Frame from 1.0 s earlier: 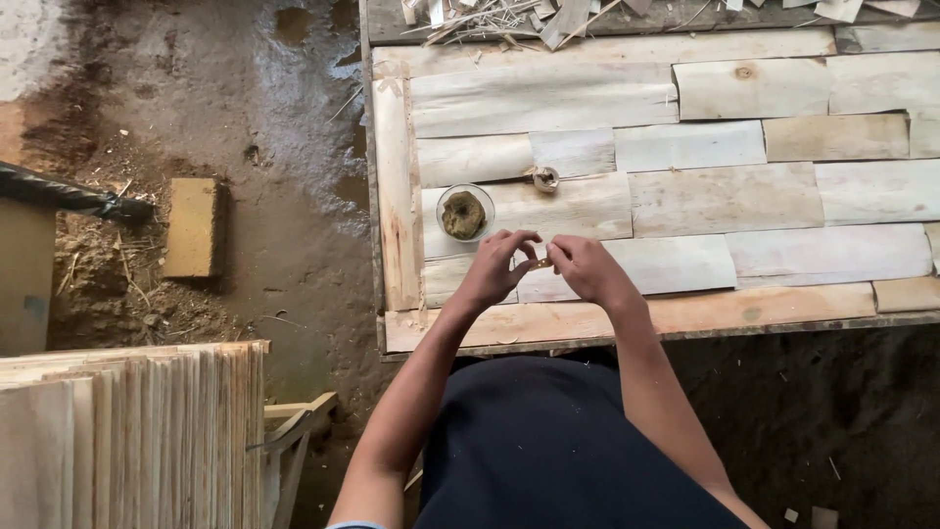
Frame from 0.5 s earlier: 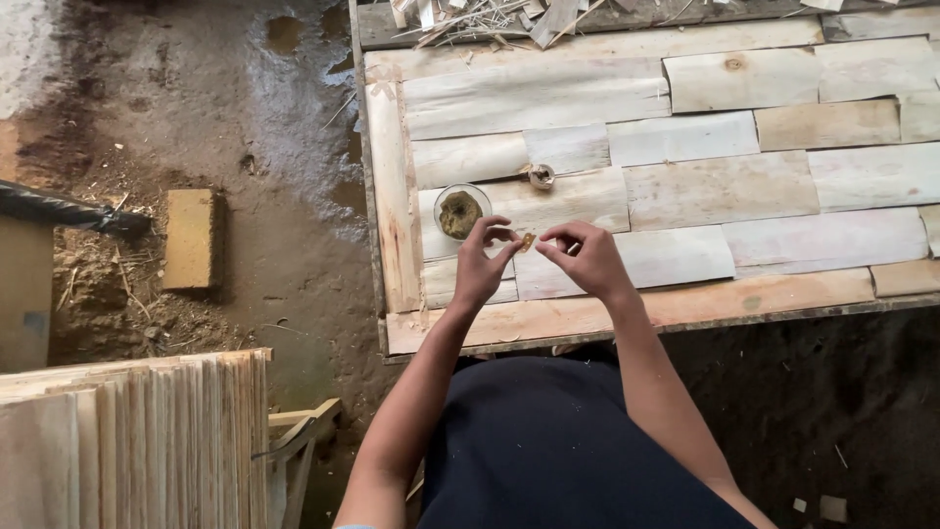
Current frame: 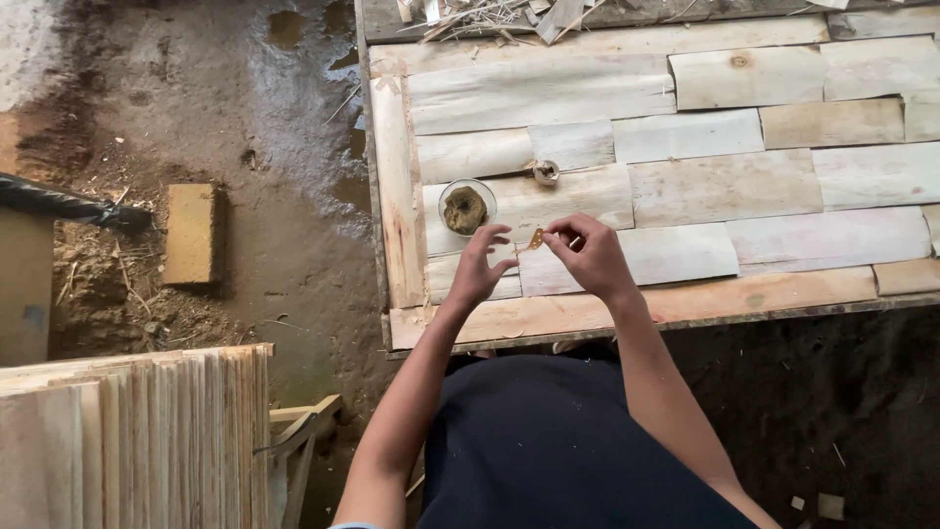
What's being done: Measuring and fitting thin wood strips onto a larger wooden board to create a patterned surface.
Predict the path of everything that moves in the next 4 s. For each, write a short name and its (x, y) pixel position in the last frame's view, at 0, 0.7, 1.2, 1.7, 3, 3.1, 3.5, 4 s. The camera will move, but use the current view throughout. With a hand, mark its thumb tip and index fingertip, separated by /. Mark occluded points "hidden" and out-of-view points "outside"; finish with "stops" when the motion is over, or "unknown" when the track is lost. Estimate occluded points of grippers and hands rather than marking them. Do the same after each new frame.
brown perforated tape strip: (536, 238) (529, 253) (519, 274) stops
left hand: (519, 263)/(510, 230) (519, 279)/(514, 250) (523, 320)/(506, 311) stops
right hand: (543, 236)/(546, 232) (543, 230)/(546, 227) (518, 240)/(518, 238) (514, 243)/(514, 239) (516, 240)/(521, 234) (514, 240)/(523, 235) (517, 243)/(522, 236) (513, 252)/(527, 238)

